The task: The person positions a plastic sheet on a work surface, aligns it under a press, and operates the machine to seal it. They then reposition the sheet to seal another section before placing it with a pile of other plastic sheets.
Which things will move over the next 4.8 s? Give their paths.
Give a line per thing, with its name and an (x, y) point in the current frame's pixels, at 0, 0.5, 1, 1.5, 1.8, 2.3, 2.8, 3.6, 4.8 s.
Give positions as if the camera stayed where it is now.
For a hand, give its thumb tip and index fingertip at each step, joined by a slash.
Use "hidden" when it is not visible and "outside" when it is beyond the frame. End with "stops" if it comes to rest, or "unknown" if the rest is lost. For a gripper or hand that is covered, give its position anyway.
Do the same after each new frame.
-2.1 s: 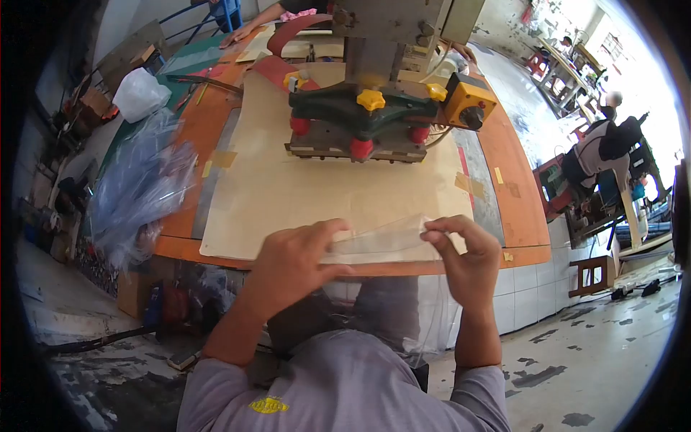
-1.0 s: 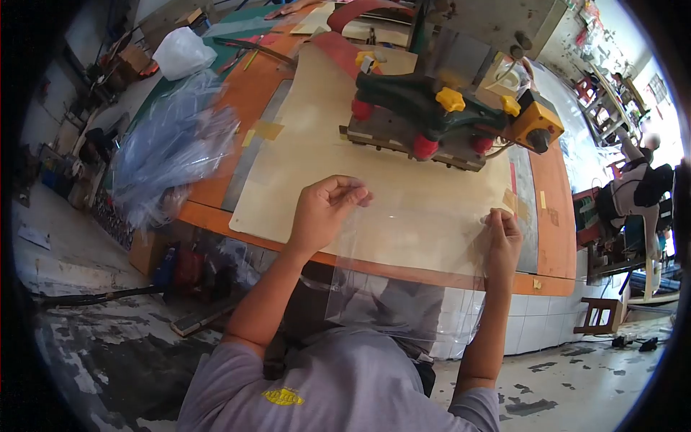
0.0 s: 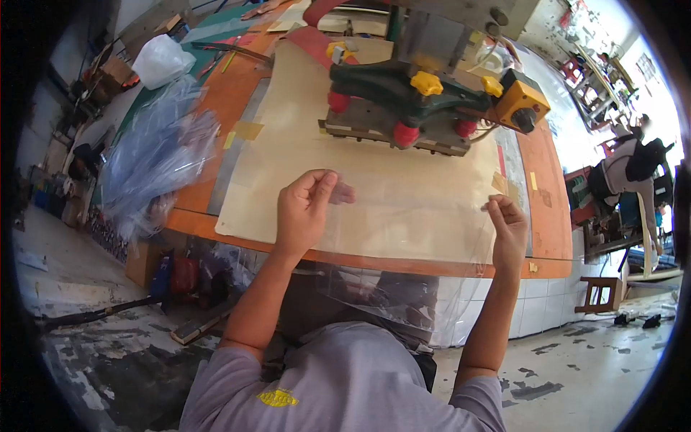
clear plastic bag: (402, 257) (404, 250) (399, 250) (385, 273) (384, 281) (382, 280) (391, 272) (396, 260) (390, 260)
left hand: (332, 174)/(340, 179) (325, 170)/(334, 176) (324, 167)/(331, 175) (308, 209)/(311, 210) (301, 239)/(302, 237) (302, 242)/(304, 238) (270, 211)/(273, 203) (284, 181)/(294, 182) (307, 172)/(318, 178)
right hand: (490, 202)/(488, 200) (492, 197)/(487, 201) (490, 193)/(485, 199) (473, 247)/(465, 248) (463, 265)/(462, 264) (453, 267)/(458, 265) (502, 237)/(497, 238) (495, 217)/(491, 214) (500, 198)/(488, 203)

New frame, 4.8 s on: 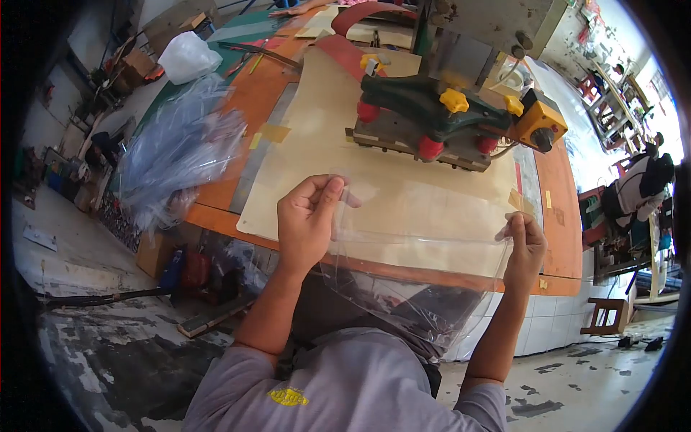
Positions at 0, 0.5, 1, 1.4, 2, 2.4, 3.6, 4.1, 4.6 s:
clear plastic bag: (410, 268) (409, 263) (403, 250) (402, 249) (404, 251) (403, 250) (401, 240) stops
left hand: (338, 178)/(347, 184) (335, 175)/(342, 180) (344, 165)/(341, 173) (330, 167)/(332, 170) (329, 170)/(333, 174) (352, 163)/(344, 172) (350, 174)/(348, 164) stops
right hand: (517, 214)/(505, 218) (519, 214)/(507, 215) (490, 197)/(486, 204) (491, 206)/(489, 208) (500, 203)/(490, 210) (475, 193)/(474, 196) (475, 200)/(471, 186) (474, 201)/(469, 185) (478, 194)/(472, 181)

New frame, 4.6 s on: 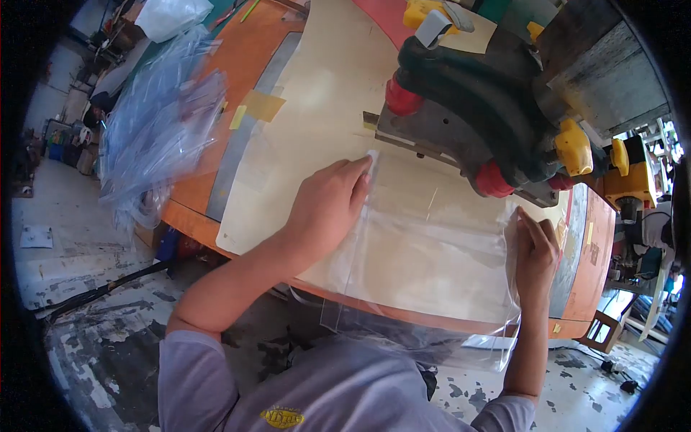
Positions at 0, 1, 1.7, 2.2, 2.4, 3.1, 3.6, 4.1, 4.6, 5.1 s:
clear plastic bag: (426, 257) (437, 252) (438, 253) (435, 250) (437, 251) (444, 253) stops
left hand: (365, 179)/(365, 160) (373, 161)/(378, 145) (376, 160)/(378, 144) (378, 160)/(376, 147) (379, 160)/(377, 147) (290, 258)/(285, 226) (277, 277)/(260, 248) stops
right hand: (526, 228)/(524, 209) (531, 216)/(530, 207) (532, 215)/(531, 208) (532, 213)/(531, 207) (533, 215)/(531, 206) (540, 310)/(550, 293) (518, 343)/(538, 315) stops

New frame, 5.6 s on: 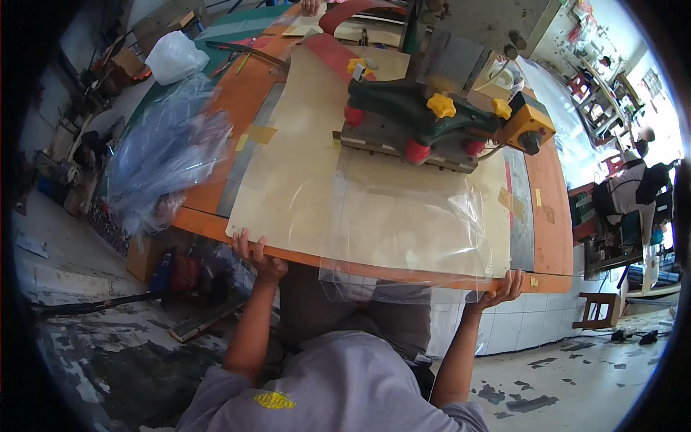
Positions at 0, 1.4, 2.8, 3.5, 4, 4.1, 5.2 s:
clear plastic bag: (406, 226) (406, 226) (402, 224) (415, 252) (433, 263) (435, 265) hidden
left hand: (276, 257)/(261, 237) (275, 260)/(260, 235) (332, 178)/(333, 160) (343, 207)/(338, 174) (356, 229)/(348, 180) (362, 235)/(356, 184) (170, 173)/(151, 151)
right hand: (492, 296)/(509, 271) (495, 293)/(508, 271) (474, 202)/(477, 193) (516, 243)/(515, 240) (541, 258)/(536, 257) (541, 260)/(536, 259) (531, 343)/(533, 341)

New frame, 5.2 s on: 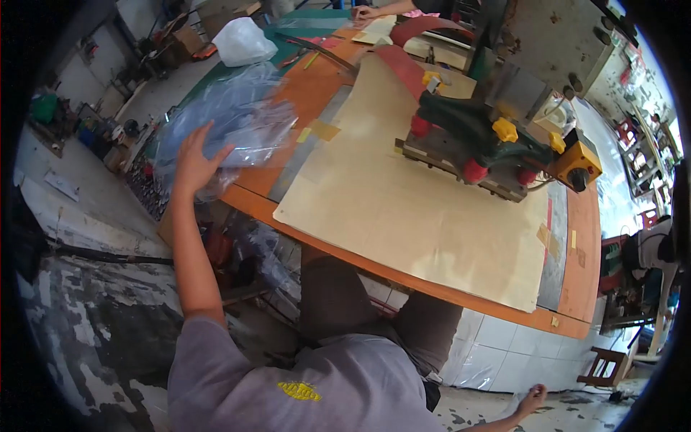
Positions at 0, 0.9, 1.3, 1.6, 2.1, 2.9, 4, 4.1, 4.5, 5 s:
clear plastic bag: hidden (228, 135) (234, 138) (365, 221) (447, 275) (427, 392) (371, 346) (387, 343) (412, 348) (409, 341)
left hand: (229, 149)/(213, 124) (215, 126)/(209, 122) (219, 103)/(214, 101) (346, 184)/(343, 171) (358, 228)/(353, 225) (268, 342)/(290, 338) (254, 268)/(250, 280) (262, 285)/(271, 290) (304, 299)/(314, 319) (408, 310)/(411, 334)
right hand: (536, 386)/(539, 384) (490, 337)/(493, 332) (460, 339)/(462, 339) (437, 318)/(463, 270) (584, 277)/(573, 290) (600, 414)/(600, 392) (534, 384)/(552, 386) (544, 370)/(559, 371) (546, 358)/(549, 349) (456, 393)/(487, 365)

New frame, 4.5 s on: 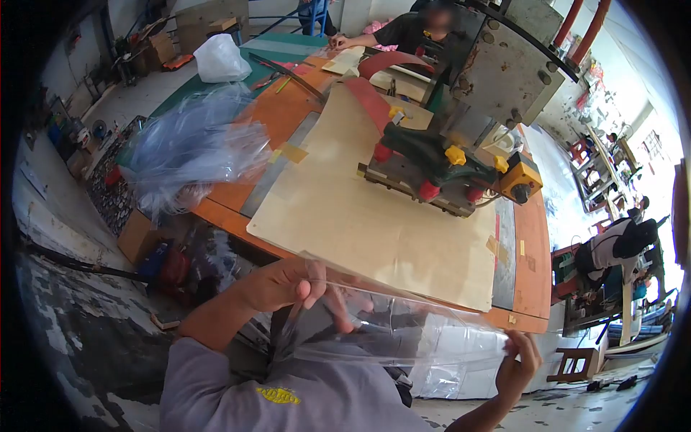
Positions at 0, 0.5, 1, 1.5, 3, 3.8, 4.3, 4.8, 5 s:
clear plastic bag: (389, 333) (384, 331) (398, 329) (420, 324) (391, 270) (398, 256) (392, 253) stops
left hand: (303, 285)/(307, 307) (382, 299)/(386, 322) (403, 312)/(408, 307) (422, 301)/(429, 285) (360, 199)/(355, 182) (356, 226)/(366, 204) (355, 228)/(371, 206) (354, 232)/(364, 207) (354, 233)/(364, 208)
right hand: (508, 340)/(509, 332) (432, 379)/(455, 347) (469, 327)/(465, 321) (491, 305)/(488, 283) (459, 232)/(462, 230) (451, 246)/(451, 231) (451, 253)/(449, 236) (453, 251)/(450, 237) (455, 249)/(452, 238)

